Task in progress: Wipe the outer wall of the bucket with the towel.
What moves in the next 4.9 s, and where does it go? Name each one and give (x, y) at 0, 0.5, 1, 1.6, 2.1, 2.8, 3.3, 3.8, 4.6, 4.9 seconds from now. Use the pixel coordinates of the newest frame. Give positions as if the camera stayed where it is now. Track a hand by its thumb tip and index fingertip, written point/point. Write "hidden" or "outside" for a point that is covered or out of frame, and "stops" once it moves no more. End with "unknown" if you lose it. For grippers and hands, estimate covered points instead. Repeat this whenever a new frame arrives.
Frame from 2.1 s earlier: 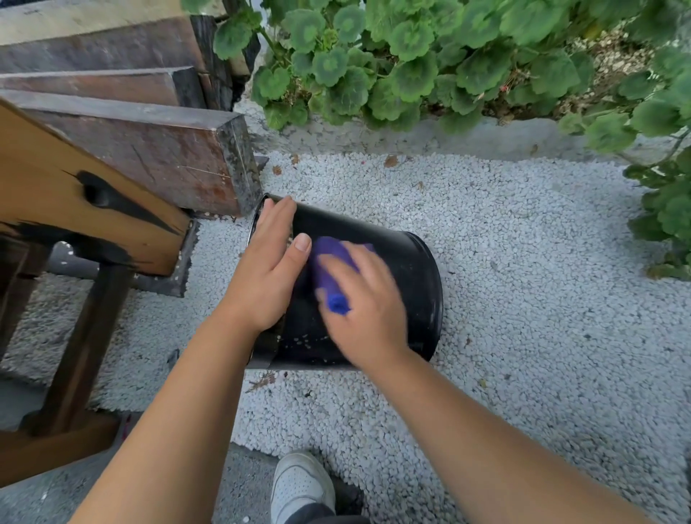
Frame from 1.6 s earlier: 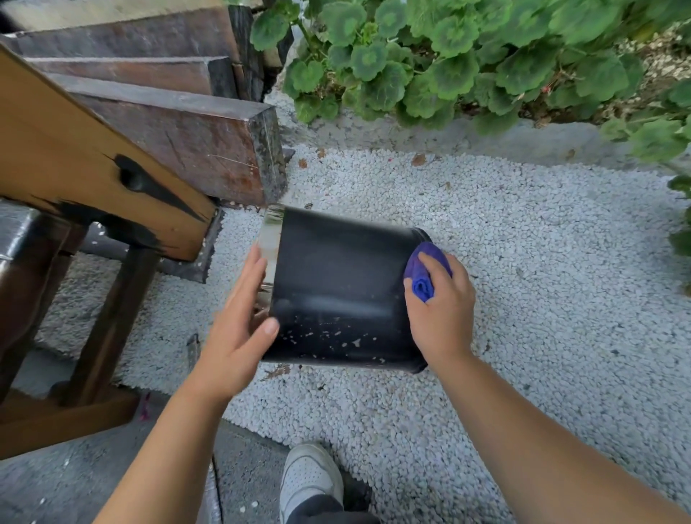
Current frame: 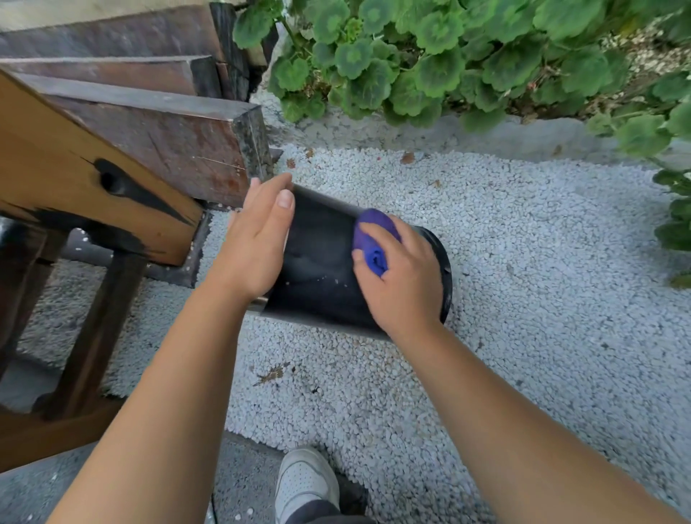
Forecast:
black bucket with silver rim: (340, 263) (342, 270) (351, 273) (364, 278) (336, 278) (354, 274) (338, 263) (343, 268) (349, 269) (353, 267)
purple-blue towel: (374, 238) (440, 250) (449, 236) (320, 229) (367, 260) (348, 253) (400, 276) (518, 241) (498, 240) (455, 257)
left hand: (281, 191)/(290, 177) (259, 210)/(278, 209) (312, 256)/(275, 196) (302, 231)/(304, 198) (240, 214)/(265, 202) (274, 200)/(297, 202) (259, 190)/(274, 203) (276, 207)/(270, 204) (279, 210)/(275, 206) (292, 186)/(304, 192)
right hand: (359, 252)/(363, 229) (421, 255)/(435, 237) (435, 237)/(438, 243) (307, 245)/(310, 201) (358, 272)/(359, 246) (327, 267)/(334, 234) (391, 300)/(379, 276) (517, 235)/(529, 220) (492, 233)/(496, 222) (434, 273)/(442, 250)

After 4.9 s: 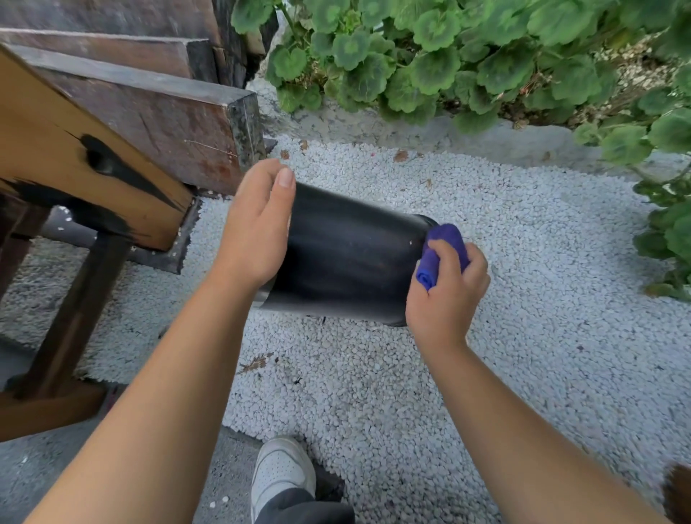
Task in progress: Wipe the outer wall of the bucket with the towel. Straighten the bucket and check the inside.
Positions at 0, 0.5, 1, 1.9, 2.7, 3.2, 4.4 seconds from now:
black bucket with silver rim: (340, 256) (329, 267) (350, 272) (360, 222) (347, 227) (318, 234) (337, 236)
purple-blue towel: (442, 253) (415, 220) (440, 229) (448, 225) (427, 229) (437, 211) (418, 205)
left hand: (283, 170)/(295, 178) (302, 234)/(292, 214) (334, 277)/(346, 260) (293, 265)/(318, 255) (333, 270)/(343, 269) (424, 257)/(396, 249) (365, 293)/(393, 269)
right hand: (420, 268)/(429, 245) (402, 217)/(442, 187) (438, 217)/(457, 204) (455, 221)/(456, 205) (421, 230)/(453, 213) (441, 211)/(434, 209) (413, 197)/(422, 192)

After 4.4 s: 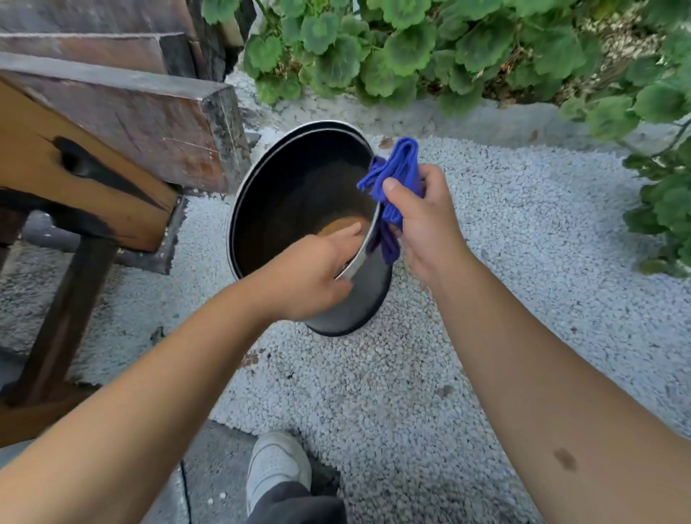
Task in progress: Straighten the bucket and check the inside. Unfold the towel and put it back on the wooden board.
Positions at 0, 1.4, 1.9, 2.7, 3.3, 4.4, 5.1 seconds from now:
black bucket with silver rim: (310, 225) (320, 223) (312, 190) (290, 190) stops
purple-blue towel: (394, 189) (410, 160) (394, 106) (428, 83) (404, 155) (379, 152) hidden
left hand: (343, 282)/(372, 257) (231, 234)/(238, 237) (215, 213)/(232, 214) (210, 170)/(180, 155) (365, 223)/(344, 146) (303, 157)/(317, 148) unknown
right hand: (387, 181)/(397, 176) (394, 182)/(404, 160) (389, 128)/(394, 107) (431, 34)/(425, 47) (428, 85)/(407, 113) (445, 106)/(441, 124) unknown

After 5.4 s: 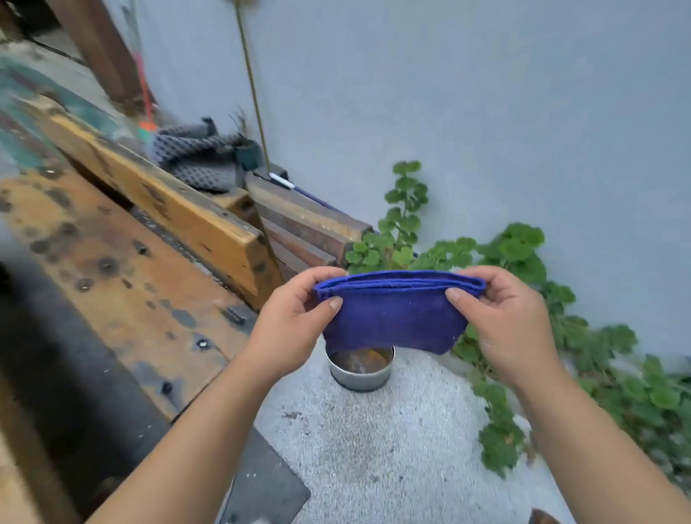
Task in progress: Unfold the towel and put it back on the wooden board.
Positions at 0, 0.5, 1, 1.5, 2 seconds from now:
purple-blue towel: (396, 311) outside outside outside outside
left hand: (338, 299)/(348, 282) outside unknown
right hand: (447, 294)/(451, 280) outside outside outside outside

